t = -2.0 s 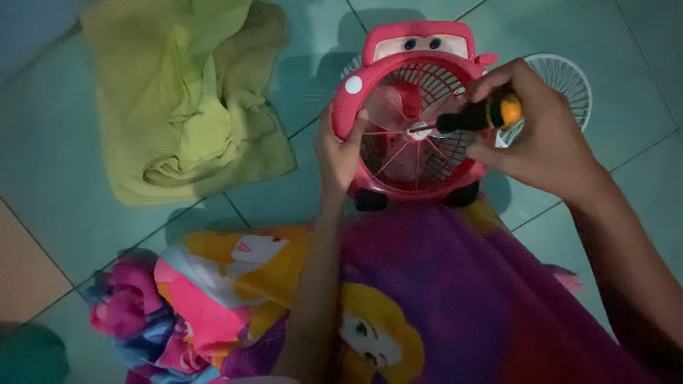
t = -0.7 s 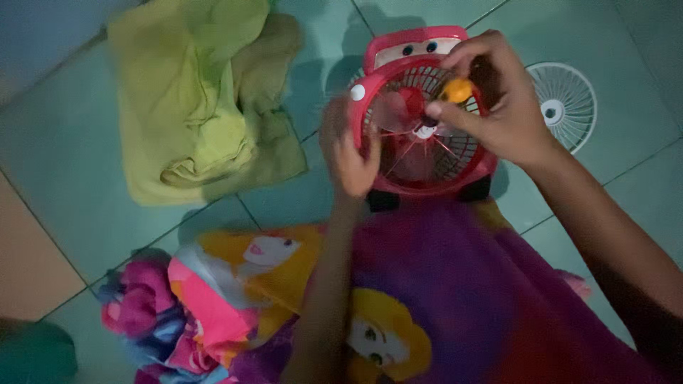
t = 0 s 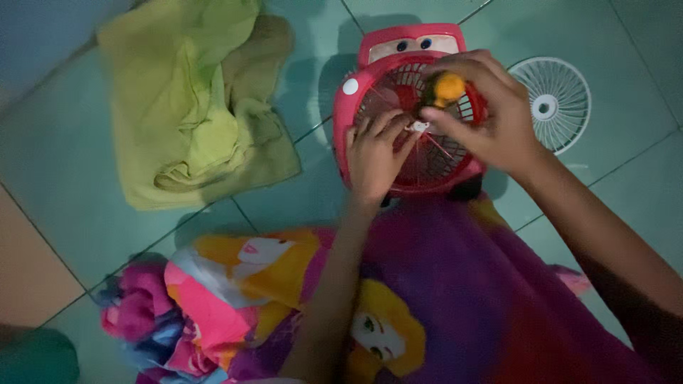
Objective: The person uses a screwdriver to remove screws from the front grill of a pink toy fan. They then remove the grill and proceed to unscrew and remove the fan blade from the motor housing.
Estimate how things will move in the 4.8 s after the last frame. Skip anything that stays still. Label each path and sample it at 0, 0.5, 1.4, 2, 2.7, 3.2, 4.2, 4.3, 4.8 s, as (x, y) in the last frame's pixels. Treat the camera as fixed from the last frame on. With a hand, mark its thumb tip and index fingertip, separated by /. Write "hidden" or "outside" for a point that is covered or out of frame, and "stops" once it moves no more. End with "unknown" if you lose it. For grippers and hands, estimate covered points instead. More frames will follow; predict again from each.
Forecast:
black and yellow screwdriver: (440, 94) (535, 97) (441, 110) (505, 111) (525, 134) (543, 109) (496, 144) (501, 145) (531, 160)
small white plastic cap: (419, 126) (421, 125) (419, 124) (467, 118) (511, 128) (532, 109) (495, 137) (495, 136) (516, 145)
left hand: (417, 135)/(408, 118) (416, 136)/(411, 117) (421, 137)/(413, 110) (434, 132)/(435, 117) (473, 133)/(478, 124) (493, 124)/(494, 106) (462, 151)/(461, 133) (461, 150)/(459, 133) (483, 161)/(481, 145)
right hand: (428, 119)/(440, 77) (529, 90)/(544, 69) (417, 128)/(432, 108) (469, 116)/(474, 115) (485, 139)/(493, 130) (509, 110)/(506, 100) (479, 151)/(487, 136) (484, 151)/(490, 135) (497, 162)/(495, 149)

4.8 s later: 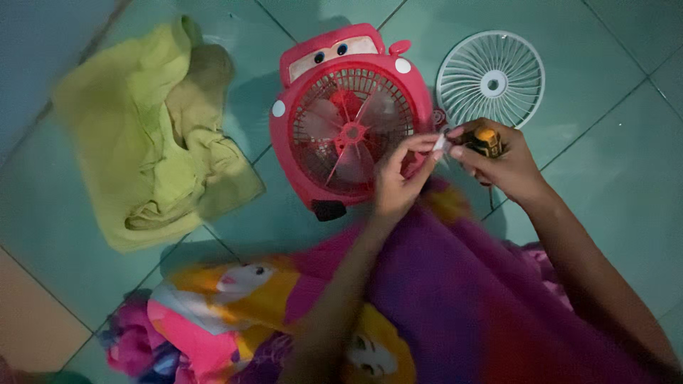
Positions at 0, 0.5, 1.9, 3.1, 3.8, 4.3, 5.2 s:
black and yellow screwdriver: (487, 146) (494, 144) (512, 148) (440, 127) (366, 133) (349, 134) (343, 138)
small white plastic cap: (441, 143) hidden (477, 146) hidden hidden hidden hidden
left hand: (437, 155)/(432, 138) (388, 143)/(388, 131) (413, 152)/(404, 145) (318, 124)/(298, 115) (313, 125)/(301, 124) (303, 133)/(292, 129) (305, 136)/(295, 132)
right hand: (452, 153)/(450, 139) (472, 152)/(484, 143) (486, 146)/(488, 145) (431, 132)/(446, 121) (357, 151)/(356, 125) (366, 139)/(356, 124) (341, 153)/(343, 128)

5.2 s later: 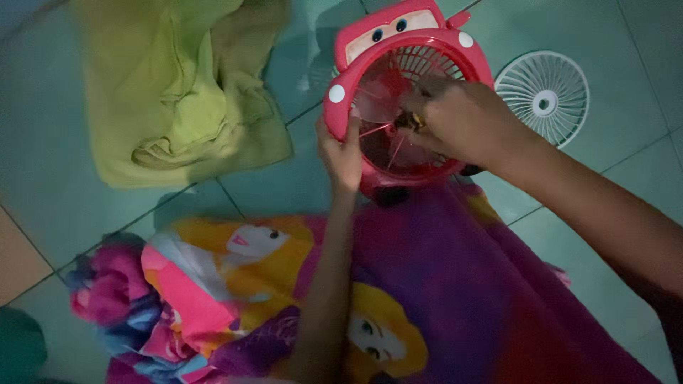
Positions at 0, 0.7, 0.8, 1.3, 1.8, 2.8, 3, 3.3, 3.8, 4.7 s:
black and yellow screwdriver: (410, 122) (415, 119) (417, 121) (414, 120) (411, 120) (398, 106) (403, 128) (417, 116) (409, 121) hidden
left hand: (354, 113)/(339, 107) (355, 112)/(333, 100) (357, 109)/(325, 96) (409, 132)/(399, 98) (408, 134)/(397, 107) (408, 149)/(407, 121) (405, 154)/(411, 138) (409, 136)/(403, 116) (394, 139)/(339, 111) (387, 114)/(356, 71)
right hand: (405, 137)/(412, 111) (420, 139)/(407, 121) (427, 136)/(407, 127) (396, 108)/(403, 86) (401, 147)/(404, 99) (412, 145)/(389, 117) (425, 150)/(389, 126) (398, 131)/(410, 101) (415, 136)/(417, 108) (437, 131)/(433, 127)

